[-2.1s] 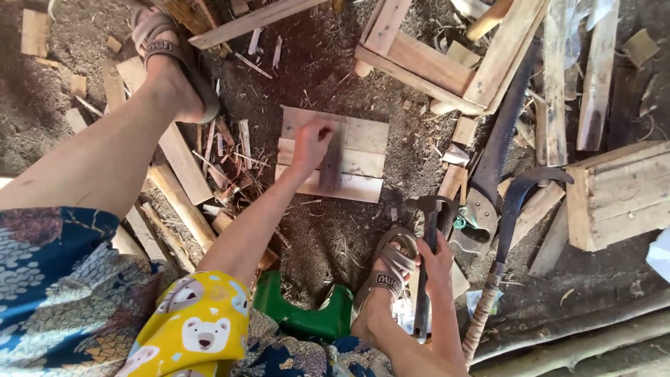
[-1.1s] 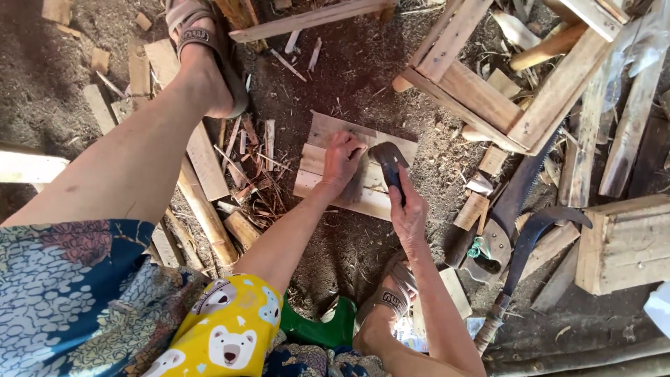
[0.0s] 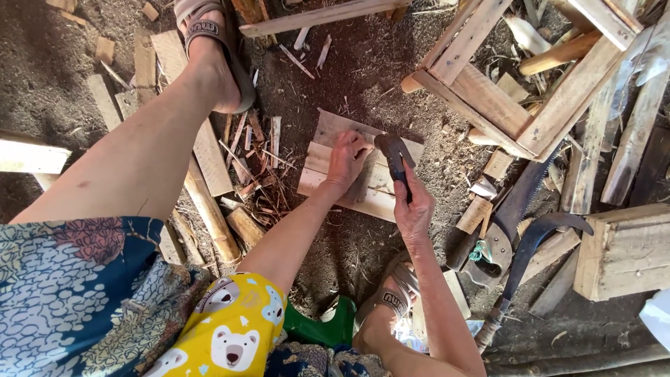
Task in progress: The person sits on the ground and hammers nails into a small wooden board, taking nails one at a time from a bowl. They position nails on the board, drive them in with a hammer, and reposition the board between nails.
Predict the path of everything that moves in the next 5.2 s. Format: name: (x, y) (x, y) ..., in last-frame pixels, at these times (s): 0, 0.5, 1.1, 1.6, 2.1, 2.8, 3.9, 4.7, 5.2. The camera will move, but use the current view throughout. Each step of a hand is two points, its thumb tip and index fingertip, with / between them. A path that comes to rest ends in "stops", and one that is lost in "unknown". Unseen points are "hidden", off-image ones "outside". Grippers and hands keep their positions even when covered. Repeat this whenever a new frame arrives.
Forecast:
claw hammer: (401, 176) (406, 185) (418, 196) (449, 224) (449, 230) (451, 244) (451, 244) (460, 265) (473, 293)
left hand: (368, 151)/(369, 146) (367, 151)/(369, 145) (369, 152)/(369, 148) (369, 151)/(369, 148) (369, 150)/(368, 148) (368, 149)/(367, 149) (304, 158)/(304, 157) (305, 177)/(307, 179) (312, 180)/(311, 181)
right hand: (396, 180)/(402, 163) (401, 188)/(410, 172) (415, 203)/(428, 186) (439, 214)/(454, 203) (436, 219)/(450, 207) (419, 203)/(428, 191) (404, 216)/(406, 210) (449, 263)/(464, 262) (446, 252)/(461, 247)

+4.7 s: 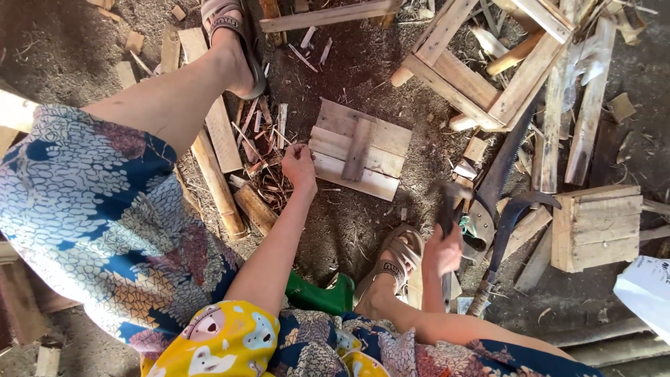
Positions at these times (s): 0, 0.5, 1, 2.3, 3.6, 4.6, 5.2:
claw hammer: (447, 230) (460, 252) (461, 245) stops
short wooden batten: (358, 149) (358, 149) (355, 138) (413, 193) (430, 170) (430, 170) (409, 166)
wide wooden plank: (364, 127) (364, 127) (364, 127) (364, 127) (364, 127) (364, 124) (327, 82)
left hand: (308, 147)/(309, 149) (313, 150)/(313, 152) (313, 149)/(311, 150) (344, 172)/(340, 157) (316, 124)/(305, 110) (324, 112)/(314, 120) (284, 88)/(288, 98)
right hand: (437, 226)/(450, 224) (434, 210)/(447, 204) (336, 158)/(363, 140) (395, 213)/(412, 203) (411, 168)/(419, 156) (398, 160)/(406, 149) (399, 183)/(415, 173)

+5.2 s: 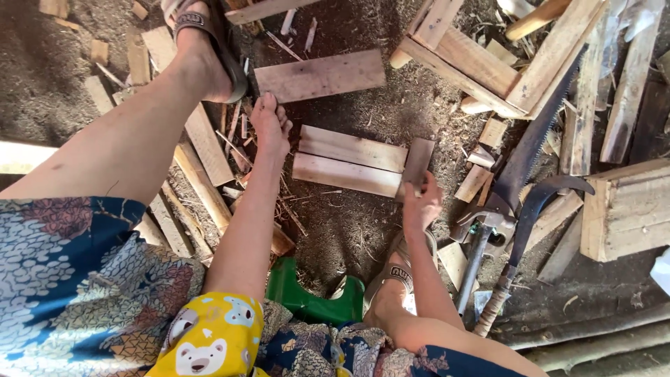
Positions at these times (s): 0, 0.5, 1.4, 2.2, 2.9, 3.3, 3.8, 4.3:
short wooden batten: (417, 168) (392, 150) (401, 166) stops
wide wooden plank: (319, 76) (341, 96) (400, 112) stops
narrow tan wooden plank: (353, 149) (353, 149) (353, 149) (377, 143) (395, 144) stops
left hand: (269, 92)/(274, 104) (287, 102)/(290, 112) (336, 116)/(328, 102) (359, 150)/(367, 128) (339, 130)/(336, 115) (344, 127)/(341, 111) stops
right hand: (407, 185)/(425, 173) (387, 166)/(407, 153) (443, 139)/(443, 134) (448, 168)/(446, 162) (436, 167)/(453, 152) stops

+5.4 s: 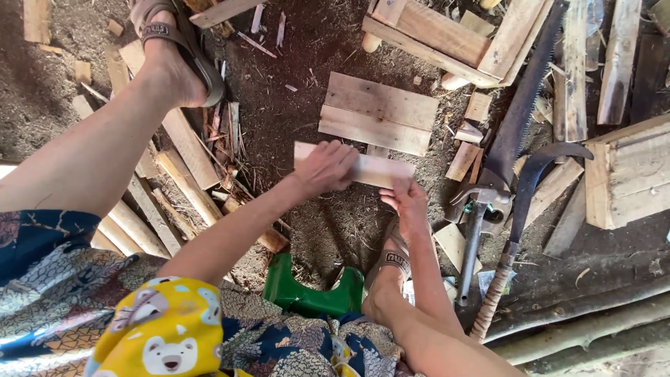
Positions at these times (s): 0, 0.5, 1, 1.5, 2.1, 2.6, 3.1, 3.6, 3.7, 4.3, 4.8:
narrow pale wooden plank: (355, 165) (370, 158) stops
left hand: (344, 176)/(347, 157) (316, 147)/(312, 142) (314, 144)/(308, 141) (317, 139)/(311, 131) (318, 141)/(313, 135) (319, 143)/(314, 137) (320, 143)/(315, 139) (319, 131)/(316, 126) (319, 132)/(316, 127) (325, 107)/(323, 101) (321, 113)/(318, 108)
right hand: (397, 179)/(394, 173) (407, 176)/(410, 170) (413, 174)/(426, 159) (414, 171)/(429, 153) (417, 168)/(424, 160) (417, 173)/(423, 164) (421, 170)/(428, 160) (424, 155)/(429, 146) (424, 157)/(428, 147) (428, 133)/(434, 120) (429, 142)/(432, 130)

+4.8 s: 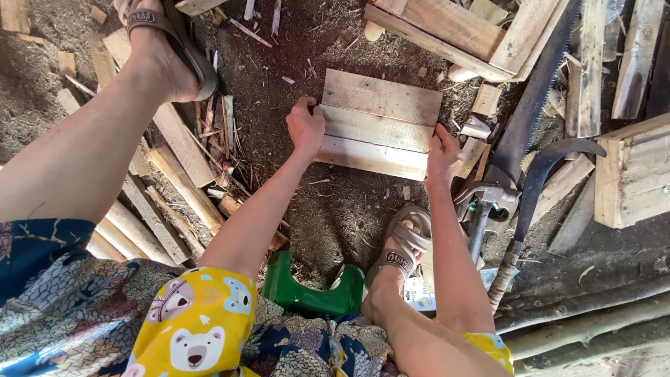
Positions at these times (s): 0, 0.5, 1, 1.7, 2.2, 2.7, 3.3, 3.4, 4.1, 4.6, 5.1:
left hand: (318, 108)/(315, 102) (314, 112)/(314, 104) (311, 136)/(310, 135) (309, 134)/(309, 134) (370, 158)/(371, 120) (350, 170)/(364, 141) (350, 161)/(360, 145) (351, 161)/(359, 145) (343, 165)/(360, 145) (348, 159)/(357, 132) (316, 128)/(308, 112)
right hand: (433, 138)/(436, 125) (434, 149)/(439, 129) (425, 161)/(430, 155) (424, 160)/(430, 152) (397, 180)/(396, 176) (396, 187)/(393, 179) (391, 189)/(387, 180) (386, 186)/(383, 176) (383, 171)/(380, 170) stops

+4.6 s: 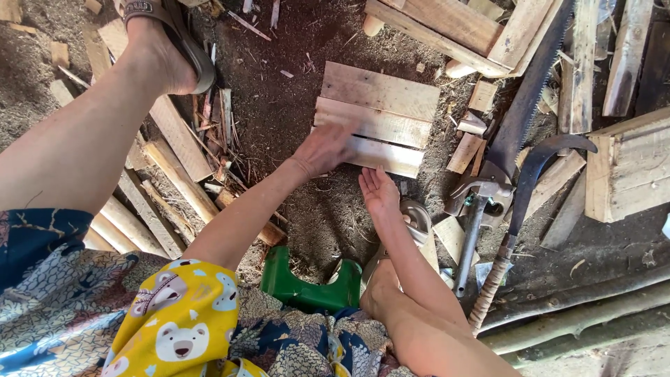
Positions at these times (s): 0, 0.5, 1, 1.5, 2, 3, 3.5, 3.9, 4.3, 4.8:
left hand: (348, 154)/(357, 127) (316, 122)/(308, 106) (312, 125)/(309, 119) (313, 127)/(311, 122) (313, 126)/(310, 122) (345, 88)/(348, 75) (370, 81)/(377, 68) stops

